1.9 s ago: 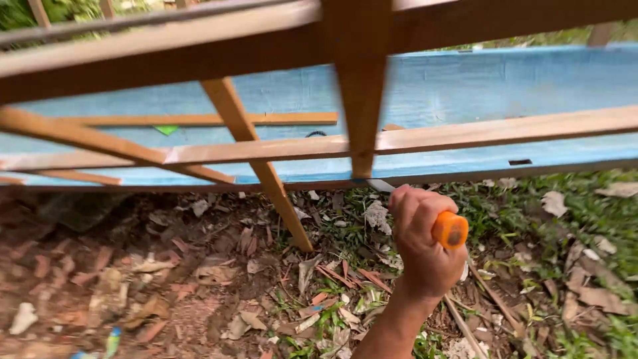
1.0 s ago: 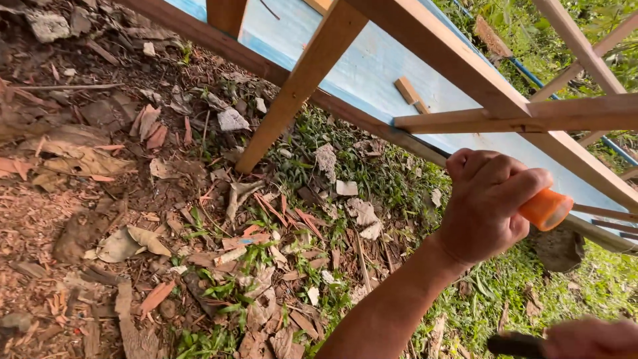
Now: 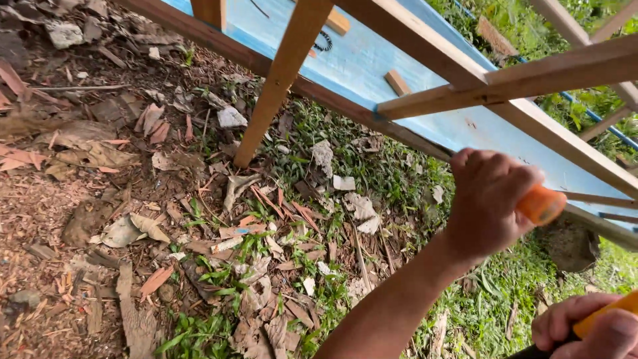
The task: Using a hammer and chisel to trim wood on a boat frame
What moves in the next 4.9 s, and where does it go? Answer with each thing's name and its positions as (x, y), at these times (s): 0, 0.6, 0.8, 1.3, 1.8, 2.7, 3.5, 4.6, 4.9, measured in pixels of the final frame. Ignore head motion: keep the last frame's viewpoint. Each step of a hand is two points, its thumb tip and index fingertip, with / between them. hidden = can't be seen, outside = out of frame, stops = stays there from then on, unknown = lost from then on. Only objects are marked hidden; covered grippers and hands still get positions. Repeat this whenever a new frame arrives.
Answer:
orange-handled chisel: (533, 201) (515, 184) (514, 177) (520, 188) (542, 218) (528, 183) (539, 195) (543, 206) (540, 207)
claw hammer with yellow and black handle: (603, 319) (598, 324) (605, 334) (569, 357) (612, 342) outside outside outside (607, 358)
left hand: (549, 201)/(533, 181) (545, 182)/(518, 166) (540, 172)/(516, 161) (526, 184)/(522, 168) (563, 219)/(542, 202) (533, 180)/(532, 168) (522, 194)/(540, 175) (545, 199)/(542, 189) (561, 203)/(542, 189)
right hand: (625, 321)/(573, 318) (616, 322)/(568, 322) (621, 330)/(585, 322) (574, 353)/outside outside/(592, 334) (633, 357)/outside (611, 356)/(577, 354) (633, 348)/(595, 348) (627, 347)/(594, 349)

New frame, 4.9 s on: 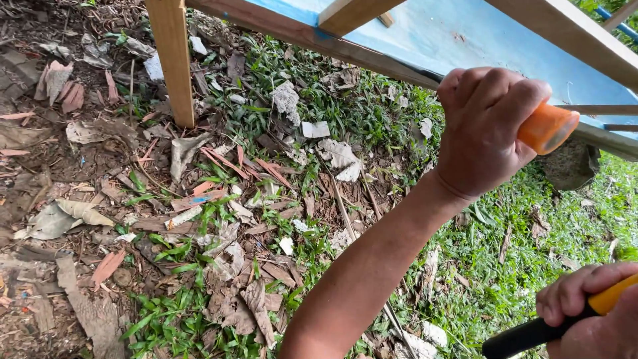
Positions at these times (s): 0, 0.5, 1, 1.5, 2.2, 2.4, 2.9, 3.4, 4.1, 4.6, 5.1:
orange-handled chisel: (538, 126) (538, 123) (548, 120) (514, 129) (540, 130) (540, 134) (531, 131) (542, 139) (562, 84) (475, 172) (573, 100)
claw hammer with yellow and black handle: (610, 296) (606, 290) (624, 317) (548, 197) (608, 296) (606, 293) (594, 286) (594, 325) (601, 216) (558, 191) outside
left hand: (567, 116)/(541, 100) (572, 114)/(539, 97) (533, 120)/(548, 93) (543, 126)/(519, 113) (567, 131)/(548, 109) (562, 129)/(546, 113) (559, 124)/(538, 107) (531, 126)/(552, 110) (523, 104)/(558, 65) (517, 156)/(487, 150) (607, 90)/(573, 94)
right hand: (636, 284)/(595, 284) (636, 282)/(590, 279) (582, 281)/(570, 300) (526, 217)/(499, 250) outside/(582, 290) outside/(578, 290) (632, 285)/(570, 285) (574, 317)/(563, 319) (575, 228)/(561, 250) (538, 206)/(512, 237) outside/(577, 265)

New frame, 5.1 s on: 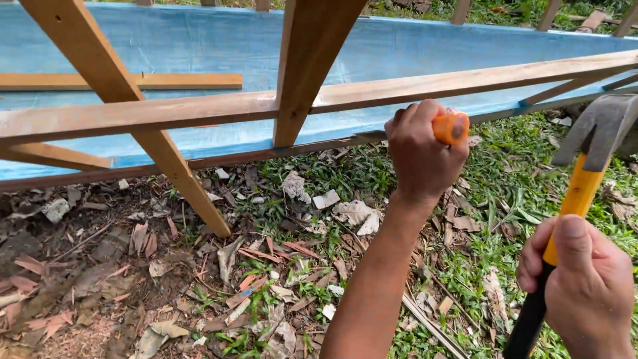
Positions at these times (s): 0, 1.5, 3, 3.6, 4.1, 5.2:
orange-handled chisel: (446, 128) (418, 110) (445, 136) (418, 108) stops
claw hammer with yellow and black handle: (574, 209) (470, 172) (534, 202) (519, 202) stops
left hand: (459, 115)/(446, 123) (441, 103)/(426, 114) (427, 143)/(432, 130) (405, 127)/(407, 101) stops
right hand: (571, 214)/(537, 248) (461, 185)/(470, 220) (528, 210)/(516, 254) (514, 206)/(502, 245) (514, 212)/(501, 248) (515, 212)/(503, 240)

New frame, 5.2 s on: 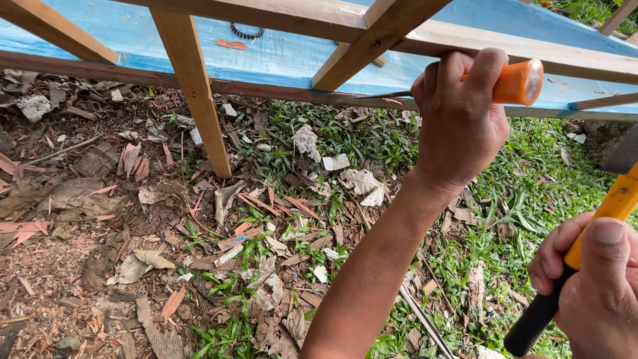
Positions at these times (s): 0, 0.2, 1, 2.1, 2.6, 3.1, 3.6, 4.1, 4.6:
orange-handled chisel: (509, 83) (510, 84) (494, 82) (480, 73) (479, 94) (456, 191) (503, 126) (500, 124) (494, 93)
claw hammer with yellow and black handle: (610, 212) (608, 214) (521, 165) (499, 168) (535, 182) (547, 207) (596, 222) (631, 228) (546, 183)
left hand: (478, 103)/(501, 69) (478, 103)/(502, 70) (492, 92)/(486, 73) (503, 88)/(474, 86) (464, 99)/(462, 86) (477, 179)/(457, 174) (527, 115)/(495, 116) (500, 115)/(492, 111) (498, 93)/(484, 84)
right hand: (609, 224)/(562, 249) (611, 225)/(563, 246) (520, 180)/(512, 223) (484, 180)/(487, 222) (517, 179)/(507, 227) (531, 216)/(515, 254) (593, 229)/(557, 266) (629, 241)/(581, 264) (551, 189)/(517, 237)

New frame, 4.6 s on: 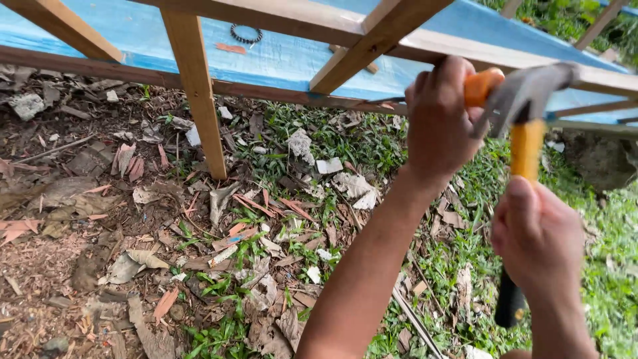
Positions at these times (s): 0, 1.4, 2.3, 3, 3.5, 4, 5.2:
orange-handled chisel: (477, 89) (458, 113) (483, 140) (477, 113) (477, 96) (472, 94) (468, 127)
claw hammer with yellow and black handle: (524, 173) (493, 186) (591, 273) (488, 193) (499, 174) (496, 179) (540, 204)
left hand: (481, 88)/(469, 81) (477, 131)/(458, 131) (497, 114)/(479, 125) (493, 108)/(474, 120) (499, 96)/(479, 105) (490, 100)/(472, 98) (479, 106)/(461, 118)
right hand: (528, 177)/(499, 224) (479, 193)/(485, 231) (601, 250)/(579, 257) (478, 203)/(470, 231) (492, 185)/(479, 222) (490, 190)/(482, 226) (538, 210)/(508, 250)

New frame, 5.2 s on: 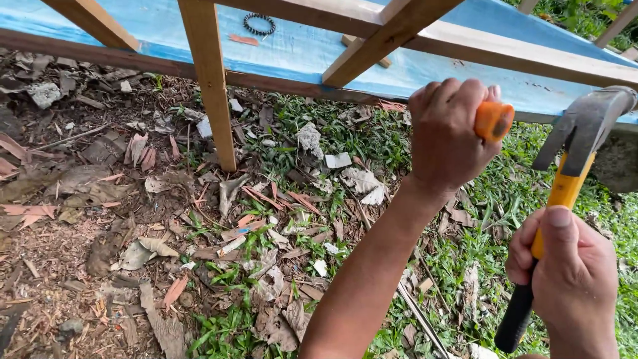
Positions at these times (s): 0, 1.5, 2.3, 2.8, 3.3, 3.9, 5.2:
orange-handled chisel: (487, 119) (481, 93) (476, 74) (460, 63) (455, 76) (427, 173) (437, 97)
claw hammer with yellow and black handle: (560, 199) (577, 237) (508, 158) (491, 153) (482, 149) (472, 176) (490, 214)
left hand: (499, 97)/(480, 110) (500, 76)/(469, 80) (487, 74)/(465, 72) (481, 73)/(461, 74) (473, 72)/(446, 68) (436, 141)/(424, 138) (447, 84)/(425, 88)
right hand: (558, 205)/(525, 246) (601, 221)/(561, 228) (507, 168)/(489, 210) (485, 166)/(470, 207) (474, 161)/(460, 209) (460, 180)/(457, 220) (536, 207)/(526, 229)

